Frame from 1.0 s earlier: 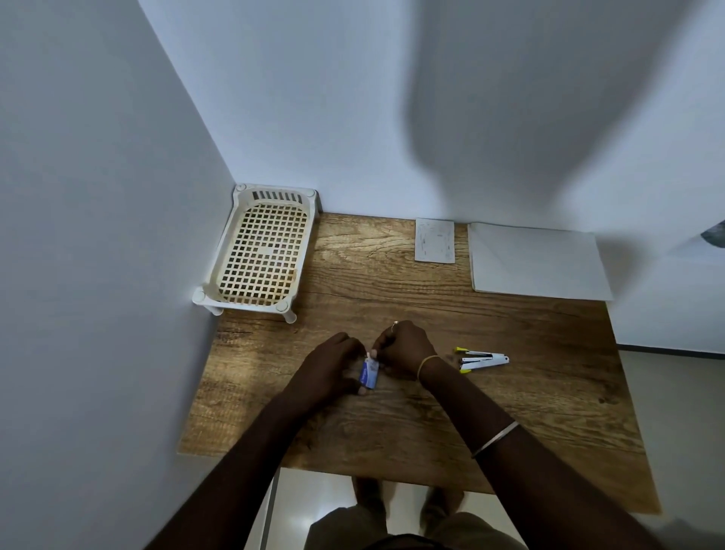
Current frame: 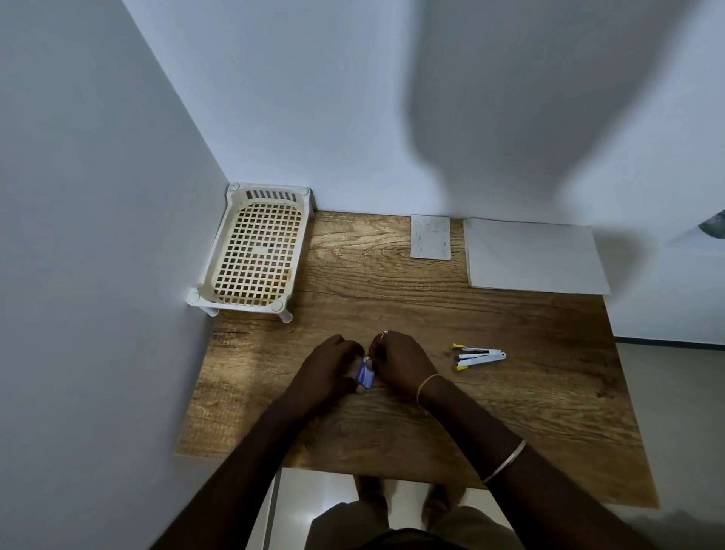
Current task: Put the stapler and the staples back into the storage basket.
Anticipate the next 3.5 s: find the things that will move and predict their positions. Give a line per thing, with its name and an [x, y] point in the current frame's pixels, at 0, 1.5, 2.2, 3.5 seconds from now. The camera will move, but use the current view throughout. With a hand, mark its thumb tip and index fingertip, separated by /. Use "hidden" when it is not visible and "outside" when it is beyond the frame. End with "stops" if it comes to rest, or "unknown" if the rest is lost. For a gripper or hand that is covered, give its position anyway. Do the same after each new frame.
small blue staple box: [366, 374] [483, 358] [331, 255] [260, 238]
white and yellow stapler: [479, 357] hidden hidden [256, 212]
left hand: [364, 386]/[363, 352] [473, 363]/[484, 328] [319, 265]/[327, 226] [245, 239]/[254, 229]
right hand: [368, 360]/[370, 359] [491, 362]/[481, 347] [344, 262]/[340, 255] [266, 246]/[270, 234]

